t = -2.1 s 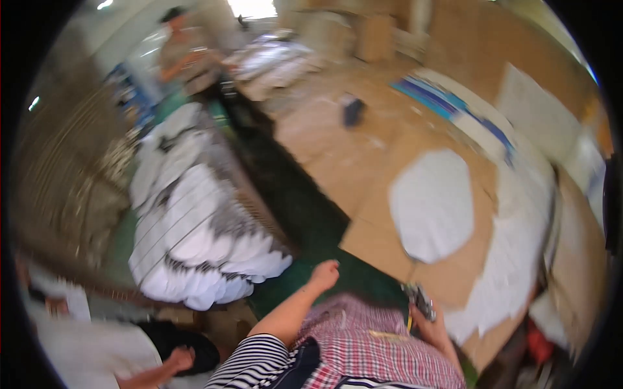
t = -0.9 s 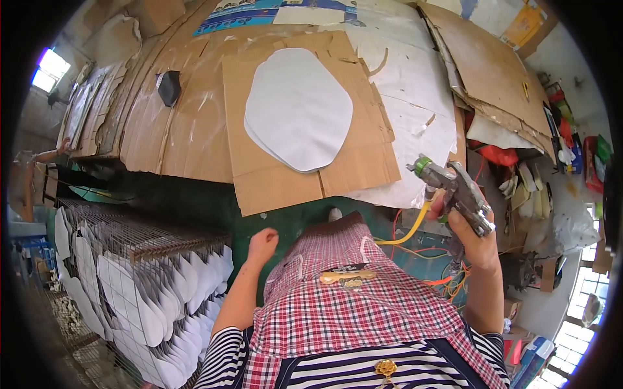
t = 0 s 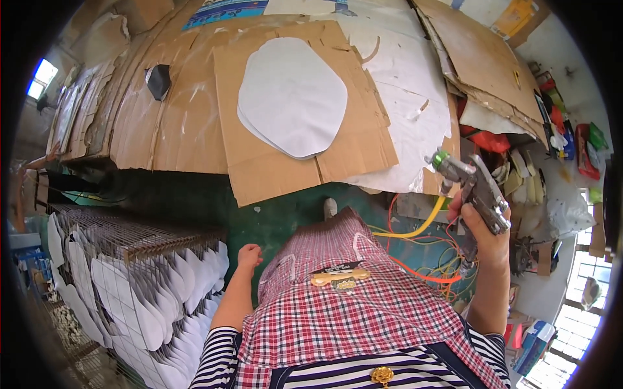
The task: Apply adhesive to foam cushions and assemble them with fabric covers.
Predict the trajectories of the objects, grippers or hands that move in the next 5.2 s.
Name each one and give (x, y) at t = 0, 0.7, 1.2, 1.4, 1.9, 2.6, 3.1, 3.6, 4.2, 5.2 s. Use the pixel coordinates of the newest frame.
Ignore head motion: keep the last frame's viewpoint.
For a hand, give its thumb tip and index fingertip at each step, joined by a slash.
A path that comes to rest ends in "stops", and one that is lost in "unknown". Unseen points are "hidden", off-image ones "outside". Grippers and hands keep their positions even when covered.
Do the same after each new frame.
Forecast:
metal spray gun with green nozzle: (477, 190) (464, 211) (466, 223) (454, 200) (474, 205) (478, 206) (473, 179) (478, 143) (468, 121) (233, 186)
white oval fabric cover: (292, 97) (292, 97) (292, 97) (292, 97) (292, 97) (292, 97) (288, 96) (288, 97) (288, 97) (67, 317)
left hand: (258, 249)/(259, 247) (259, 251)/(259, 250) (260, 251)/(261, 250) (261, 252)/(262, 250) (251, 239)/(252, 237) (263, 165)/(259, 162) (275, 147)/(263, 146) (275, 145)/(272, 146) (293, 139)/(282, 132) (77, 371)/(72, 365)
right hand: (464, 206)/(463, 183) (454, 229)/(452, 189) (455, 244)/(455, 202) (443, 224)/(442, 184) (463, 223)/(463, 193) (473, 224)/(469, 186) (469, 198)/(462, 162) (474, 157)/(465, 137) (467, 135)/(457, 119) (244, 204)/(237, 190)

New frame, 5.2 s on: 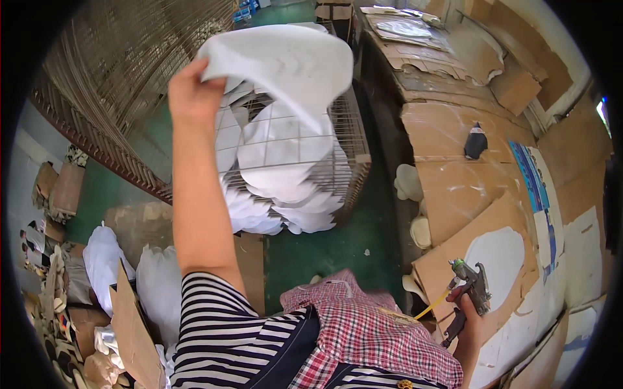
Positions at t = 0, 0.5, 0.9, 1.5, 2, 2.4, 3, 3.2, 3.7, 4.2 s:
metal spray gun with green nozzle: (473, 285) (435, 264) (479, 333) outside outside outside outside outside outside outside
white oval fabric cover: (287, 66) (226, 139) stops
left hand: (214, 60)/(217, 52) (191, 210)/(192, 207) (287, 243)/(287, 244) (367, 251)/(368, 246) (354, 246)/(355, 243) (360, 248)/(362, 245) (359, 248)/(361, 245) (376, 240)/(378, 237) (402, 230)/(403, 229) (430, 240)/(431, 239)
right hand: (467, 297)/(466, 285) (420, 276)/(427, 261) (465, 337)/(479, 322) outside/(482, 388) outside/(482, 388) outside outside/(485, 387) outside/(483, 388) outside outside/(483, 384)

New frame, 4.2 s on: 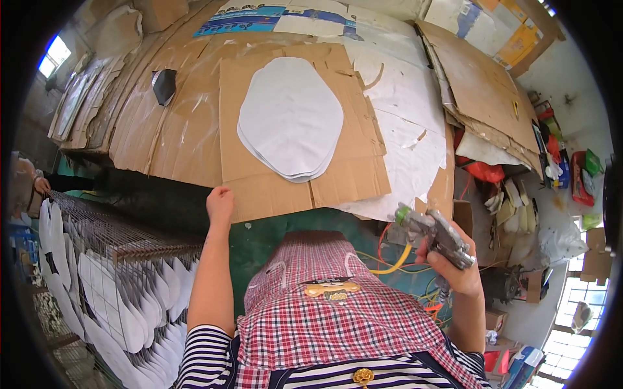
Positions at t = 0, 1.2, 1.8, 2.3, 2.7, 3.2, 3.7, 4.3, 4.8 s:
metal spray gun with green nozzle: (440, 234) (449, 176) (451, 194) (456, 175) (449, 181) (418, 166) (271, 181) (186, 207) (191, 215)
white oval fabric cover with black back: (290, 117) (294, 114) (294, 113) (292, 112) (291, 113) (262, 104) (34, 258) (90, 305) (49, 309)
left hand: (230, 192)/(231, 188) (264, 156)/(261, 156) (280, 158)/(272, 155) (286, 161)/(278, 155) (289, 163)/(279, 155) (244, 133)/(241, 120) (45, 253)/(38, 237) (125, 320)/(116, 315) (55, 310)/(51, 304)
right hand: (431, 256)/(432, 219) (438, 196)/(437, 176) (445, 210)/(441, 183) (449, 190)/(445, 172) (444, 200)/(438, 172) (416, 188)/(409, 174) (274, 208)/(272, 185) (194, 230)/(192, 209) (199, 238)/(194, 220)

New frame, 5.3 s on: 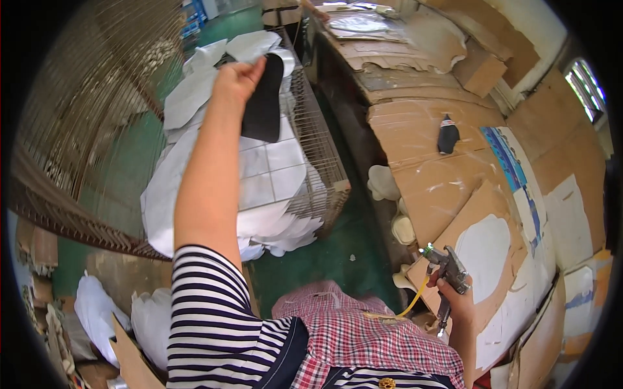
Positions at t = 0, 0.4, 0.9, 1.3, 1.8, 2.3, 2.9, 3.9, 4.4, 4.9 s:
metal spray gun with green nozzle: (449, 267) (453, 268) (446, 266) (451, 281) (439, 263) (434, 264) (413, 253) (489, 341) (492, 377) (487, 380)
white oval fabric cover with black back: (262, 97) (243, 119) (267, 168) (274, 171) (283, 159) (276, 151) stops
hinged wire rack shelf: (97, 131) (97, 131) (97, 131) (97, 131) (97, 131) (97, 131) (102, 81) (290, 136) stops
left hand: (247, 64)/(247, 60) (261, 135)/(250, 116) (246, 173)/(241, 159) (289, 125)/(291, 124) (297, 133)/(290, 122) (311, 162)/(306, 152) (84, 157)/(57, 182) (314, 153)/(307, 134) (386, 222)/(388, 217) (323, 246)/(321, 246)
right hand: (441, 282)/(442, 265) (444, 281)/(447, 264) (438, 279)/(441, 261) (442, 291)/(446, 276) (429, 275)/(434, 260) (423, 276)/(426, 259) (403, 268)/(407, 246) (480, 346)/(489, 333) (484, 378)/(487, 374) (476, 381)/(485, 373)

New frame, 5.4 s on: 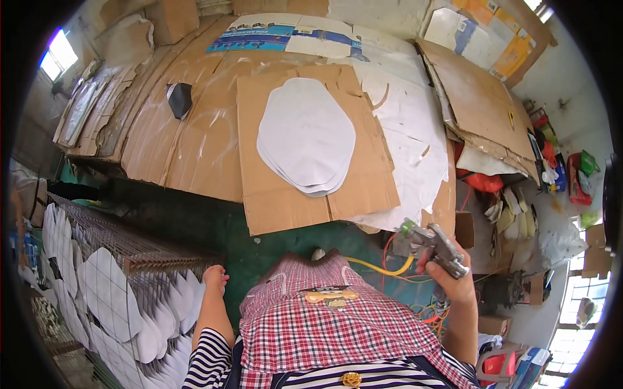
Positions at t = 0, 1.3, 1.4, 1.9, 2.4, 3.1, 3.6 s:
metal spray gun with green nozzle: (438, 248) (459, 210) (462, 216) (453, 190) (453, 189) (460, 187) (462, 212)
left hand: (222, 269)/(221, 266) (253, 185)/(251, 183) (268, 178)/(266, 176) (282, 174)/(275, 172) (283, 172)/(280, 172) (297, 180)/(293, 174) (300, 183)/(296, 177)
right hand: (429, 263)/(431, 234) (449, 231)/(448, 209) (454, 232)/(453, 208) (445, 208)/(443, 194) (449, 205)/(446, 189) (455, 204)/(451, 190) (457, 232)/(452, 203)

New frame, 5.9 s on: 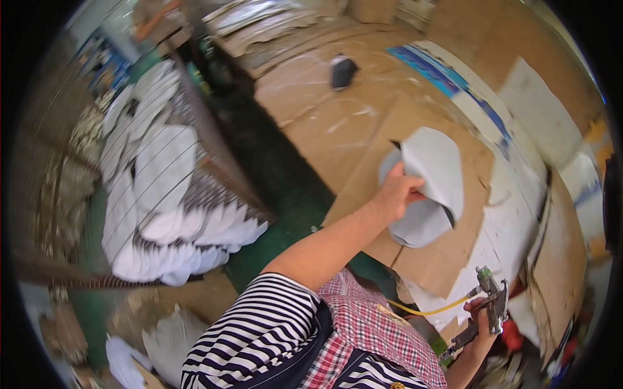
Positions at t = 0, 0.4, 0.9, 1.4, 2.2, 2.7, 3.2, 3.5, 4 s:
metal spray gun with green nozzle: (492, 297) (457, 249) (326, 210) (298, 212) (491, 323) (483, 330) (464, 350) (481, 319) (482, 338)
white oval fabric cover with black back: (431, 170) (331, 154) (99, 161) (116, 226) stops
left hand: (415, 180)/(415, 165) (232, 83)/(244, 72) (68, 216)/(66, 203) (167, 301)/(167, 301) (307, 227)/(310, 221) (266, 244)/(268, 242) (279, 239)/(281, 234) (277, 243)/(279, 240) (268, 216)/(268, 210)
right hand: (481, 306)/(481, 295) (449, 266)/(448, 246) (323, 234)/(325, 212) (294, 235)/(297, 215) (475, 333)/(480, 322) (463, 339)/(469, 329) (449, 359)/(466, 336) (465, 328)/(468, 318) (463, 349)/(475, 331)

